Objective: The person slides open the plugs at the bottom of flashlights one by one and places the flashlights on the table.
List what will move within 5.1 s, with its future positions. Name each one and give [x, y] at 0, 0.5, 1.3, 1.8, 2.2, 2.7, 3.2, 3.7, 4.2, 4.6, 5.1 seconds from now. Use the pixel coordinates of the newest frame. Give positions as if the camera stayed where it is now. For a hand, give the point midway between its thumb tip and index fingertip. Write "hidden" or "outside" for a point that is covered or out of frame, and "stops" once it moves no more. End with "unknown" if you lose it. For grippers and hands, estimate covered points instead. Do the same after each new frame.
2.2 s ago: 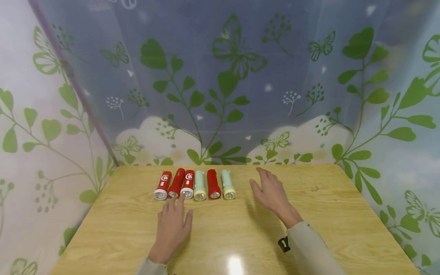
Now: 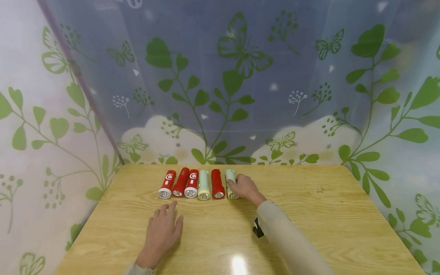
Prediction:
pale green flashlight with yellow rim: [231, 184] [231, 184] [235, 180] [241, 176] [244, 171] [243, 170] [238, 168] [236, 171] [236, 175] stops
left hand: [181, 205] [184, 204] [188, 198] [193, 192] [203, 186] [213, 178] [218, 170] [223, 166] [227, 165] [230, 165] [231, 165]
right hand: [232, 181] [231, 181] [234, 178] [240, 172] [243, 168] [242, 166] [238, 167] [235, 169] [235, 172] stops

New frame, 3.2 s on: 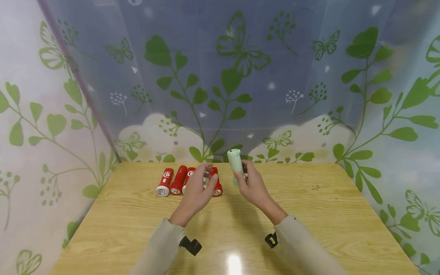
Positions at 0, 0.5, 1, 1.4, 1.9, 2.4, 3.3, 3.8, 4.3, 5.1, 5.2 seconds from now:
pale green flashlight with yellow rim: [236, 166] [234, 168] [235, 172] [235, 172] [235, 172] [234, 172] [234, 173] [234, 173] [234, 173] [240, 173] [241, 174]
left hand: [216, 168] [221, 163] [225, 163] [228, 162] [230, 162] [230, 162] [231, 163] [232, 163] [231, 162] [237, 159] [238, 159]
right hand: [236, 165] [233, 166] [234, 170] [233, 170] [233, 171] [232, 171] [232, 172] [232, 173] [232, 173] [237, 172] [239, 172]

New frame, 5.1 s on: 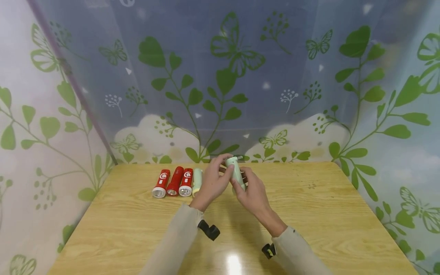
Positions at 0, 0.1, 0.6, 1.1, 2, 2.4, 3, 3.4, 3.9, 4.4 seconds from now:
pale green flashlight with yellow rim: [236, 173] [237, 174] [242, 175] [247, 176] [260, 179] [263, 182] stops
left hand: [233, 159] [234, 159] [238, 159] [240, 161] [253, 173] [256, 176] stops
right hand: [233, 172] [235, 172] [238, 176] [244, 176] [256, 179] [260, 183] [261, 183] [261, 183] [262, 183] [265, 179]

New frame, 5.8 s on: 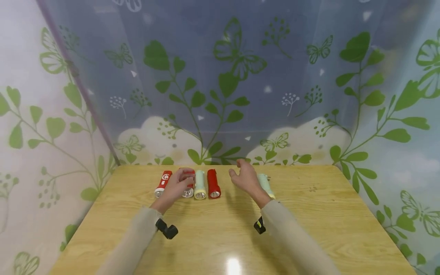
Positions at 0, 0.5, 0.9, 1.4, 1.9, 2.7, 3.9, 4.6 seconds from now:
plain red flashlight: [213, 184] [213, 184] [213, 184] [212, 183] [214, 182] [223, 171] [222, 163] [223, 172]
left hand: [195, 172] [180, 181] [175, 188] [173, 192] [173, 195] [180, 188] [197, 171] [210, 162]
right hand: [232, 164] [222, 170] [217, 175] [213, 181] [215, 182] [223, 170] [223, 163] [224, 171]

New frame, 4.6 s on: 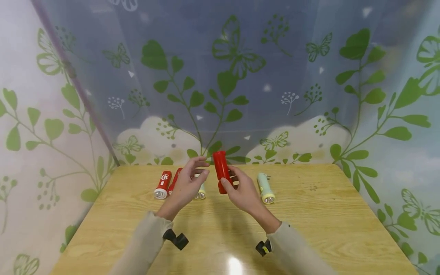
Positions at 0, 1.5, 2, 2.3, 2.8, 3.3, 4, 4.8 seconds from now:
left hand: [209, 162] [214, 163] [215, 163] [215, 163] [215, 163] [217, 164] stops

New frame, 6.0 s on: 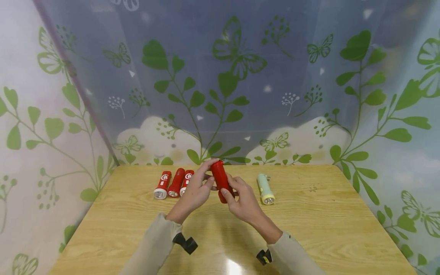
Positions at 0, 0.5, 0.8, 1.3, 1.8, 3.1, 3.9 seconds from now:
plain red flashlight: [222, 181] [221, 181] [222, 179] [230, 176] [234, 177] [238, 181] [241, 183]
left hand: [218, 166] [217, 166] [218, 162] [222, 159] [228, 163] [232, 169] [234, 172]
right hand: [222, 179] [221, 179] [222, 177] [228, 174] [233, 176] [238, 180] [238, 185]

